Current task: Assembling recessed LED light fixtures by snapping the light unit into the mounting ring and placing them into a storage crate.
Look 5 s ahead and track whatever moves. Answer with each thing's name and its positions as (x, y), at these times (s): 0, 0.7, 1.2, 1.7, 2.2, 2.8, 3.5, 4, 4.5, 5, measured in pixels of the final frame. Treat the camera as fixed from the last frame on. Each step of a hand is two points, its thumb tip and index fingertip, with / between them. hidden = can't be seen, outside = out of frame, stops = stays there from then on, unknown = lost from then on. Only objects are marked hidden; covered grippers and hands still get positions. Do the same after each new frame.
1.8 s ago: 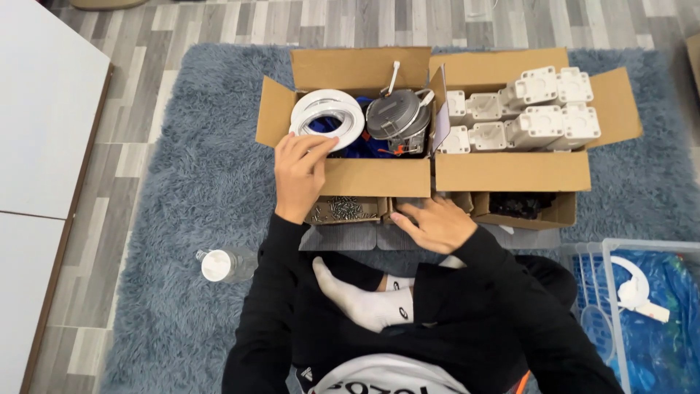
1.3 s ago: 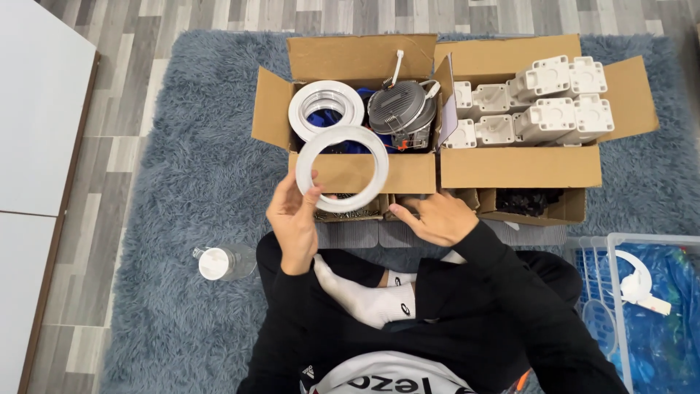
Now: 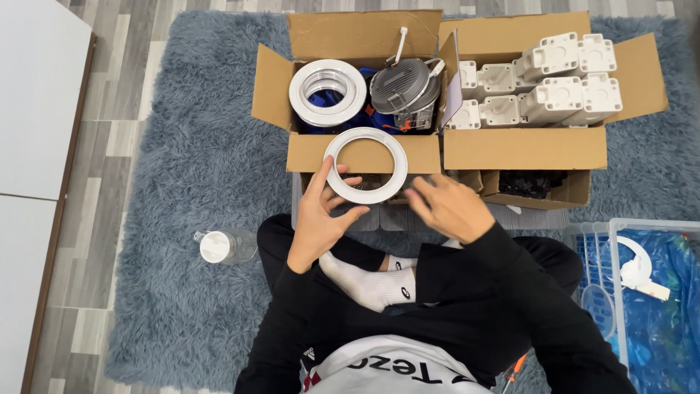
white mounting ring: (365, 165) (378, 170) (386, 166) stops
frosted diffuser disc: hidden hidden hidden (450, 179) (432, 175) (396, 177) (391, 164) stops
left hand: (370, 211)/(330, 155) (372, 202)/(345, 163) (384, 200)/(355, 161) (385, 201)/(355, 162) (396, 210)/(369, 166) (411, 208)/(402, 157) (404, 194)/(393, 148) (406, 193)/(392, 149) (412, 116)/(391, 69) (421, 94)/(386, 56)
right hand: (411, 194)/(419, 191) (410, 199)/(424, 192) (427, 188)/(426, 187) (478, 181)/(465, 183) (455, 181)/(463, 150) (431, 192)/(434, 164) (457, 177)/(438, 168) (456, 179)/(436, 171) (451, 182)/(437, 172) (450, 188)/(435, 181)

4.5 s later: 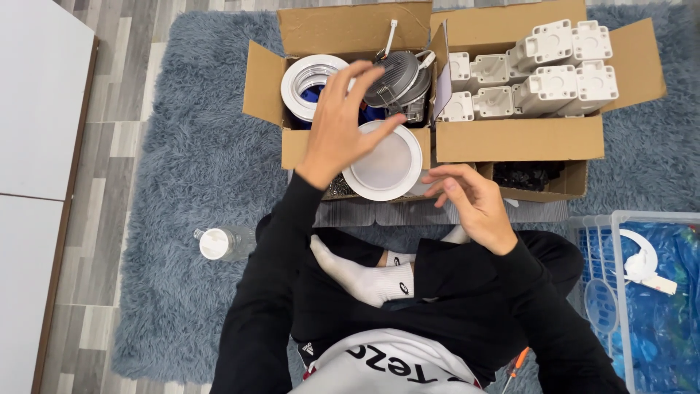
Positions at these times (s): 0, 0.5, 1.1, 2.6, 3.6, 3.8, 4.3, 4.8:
grey finned LED light unit: (393, 79) (396, 76) (372, 76) (402, 175) (392, 161) (389, 160) (385, 164) (385, 167)
left hand: (404, 116)/(381, 69) (414, 93)/(378, 56) (387, 101)/(360, 40) (389, 188)/(376, 139) (381, 175)/(375, 137) (377, 174)/(371, 139) (375, 178)/(370, 147) (375, 181)/(368, 153)
right hand: (446, 182)/(432, 172) (445, 188)/(430, 181) (437, 192)/(430, 173) (425, 187)/(443, 153) (406, 172)/(418, 145) (403, 171)/(412, 144) (398, 175)/(406, 148) (398, 178)/(405, 151)

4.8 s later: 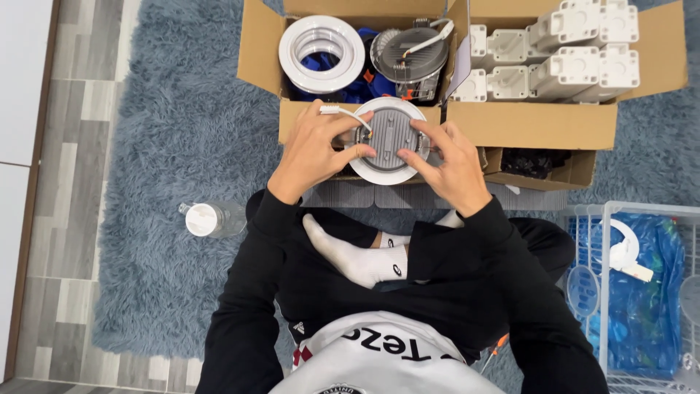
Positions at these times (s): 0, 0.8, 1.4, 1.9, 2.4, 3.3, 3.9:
white mounting ring: (387, 141) (390, 145) (405, 153) (434, 224) (428, 246) (395, 285) (386, 286)
grey finned LED light unit: (388, 139) (390, 142) (395, 149) (409, 220) (407, 242) (382, 277) (377, 281)
left hand: (376, 154)/(370, 122) (391, 179)/(405, 121) (390, 186)/(407, 129) (413, 261)/(424, 188) (417, 290)/(424, 217) (386, 297)/(387, 243) (385, 304)/(385, 255)
right hand: (400, 152)/(411, 123) (402, 154)/(411, 126) (405, 162)/(428, 121) (403, 272)/(448, 162) (413, 291)/(435, 184) (390, 314)/(404, 219) (401, 280)/(386, 217)

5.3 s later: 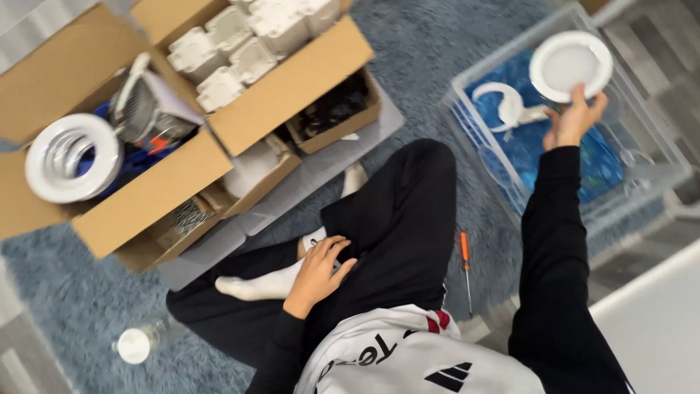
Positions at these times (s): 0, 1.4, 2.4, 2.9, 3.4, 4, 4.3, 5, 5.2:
white mounting ring: (571, 68) (516, 84) stops
frosted diffuser disc: (571, 68) (516, 84) stops
white mounting ring: (72, 158) (71, 156) (122, 201) (177, 196) (198, 180) (218, 170) (223, 163) (215, 162) (217, 158)
frosted diffuser disc: (250, 169) (250, 169) (245, 167) (252, 167) (242, 140) (237, 154) (238, 153) (228, 152) (229, 150)
left hand: (354, 261)/(347, 243) (133, 164)/(97, 145) (140, 218)/(134, 205) (187, 221)/(131, 199) (244, 216)/(195, 188) (256, 203)/(215, 184) (256, 199)/(217, 181) (256, 197)/(205, 179) (179, 150)/(123, 132)
right hand: (581, 85)/(593, 80) (420, 89)/(423, 60) (228, 197)/(263, 177) (273, 147)/(257, 153) (260, 120)/(242, 90) (248, 138)/(240, 120) (252, 145)/(240, 123) (255, 168)/(243, 135) (264, 173)/(250, 136)

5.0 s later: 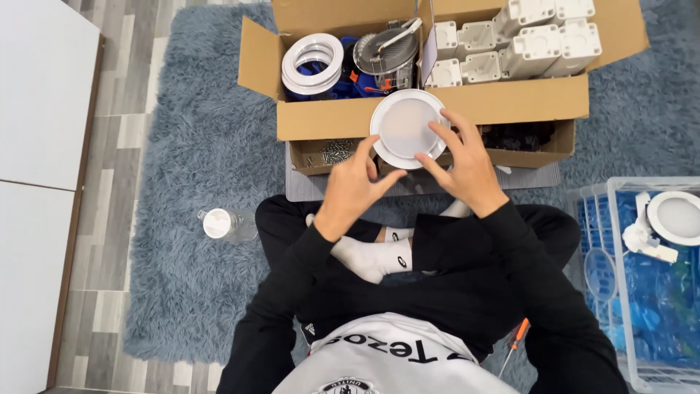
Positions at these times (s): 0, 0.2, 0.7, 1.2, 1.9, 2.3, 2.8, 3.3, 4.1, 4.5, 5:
grey finned LED light unit: (388, 50) (388, 50) (389, 43) (363, 22) (402, 156) (403, 144) (405, 136) (408, 128) stops
left hand: (404, 174)/(378, 137) (388, 105)/(364, 71) (405, 64)/(377, 26) (381, 63)/outside (397, 179)/(367, 122) (381, 155)/(366, 114) (395, 147)/(388, 105) (399, 136)/(396, 104) (399, 132)/(397, 104) (407, 143)/(407, 109) (421, 157)/(415, 106)
right hand: (418, 152)/(431, 122) (419, 160)/(433, 126) (424, 164)/(440, 130) (424, 165)/(441, 130) (412, 187)/(429, 154) (434, 158)/(440, 122) (417, 149)/(431, 106) (423, 131)/(430, 104) stops

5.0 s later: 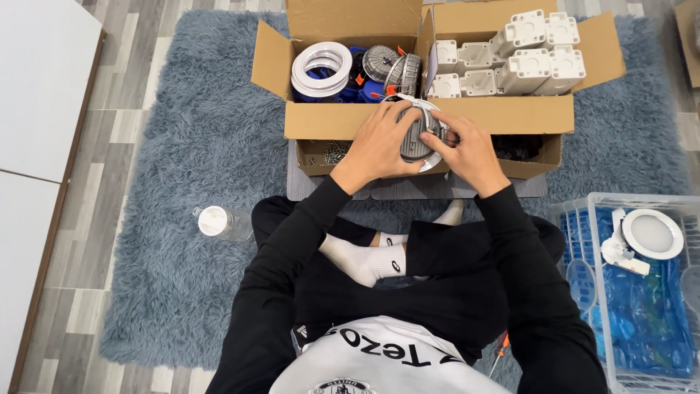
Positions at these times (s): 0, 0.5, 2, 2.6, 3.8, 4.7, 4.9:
white mounting ring: (413, 136) (429, 184) (417, 234) (413, 235) (676, 243) (596, 237) (601, 232)
frosted diffuser disc: hidden hidden hidden hidden (676, 244) (597, 236) (601, 231)
grey finned LED light unit: (415, 134) (406, 184) (404, 238) (401, 240) hidden hidden hidden
left hand: (422, 164)/(420, 116) (420, 219)/(408, 159) (413, 276)/(408, 210) (415, 271)/(406, 210) (409, 282)/(419, 262) (394, 280)/(400, 263) (385, 236)/(393, 218)
right hand: (423, 141)/(432, 115) (417, 235)/(447, 139) (407, 291)/(421, 201) (409, 264)/(413, 200) (680, 263)/(697, 254) (606, 247)/(610, 260) (611, 237)/(640, 235)

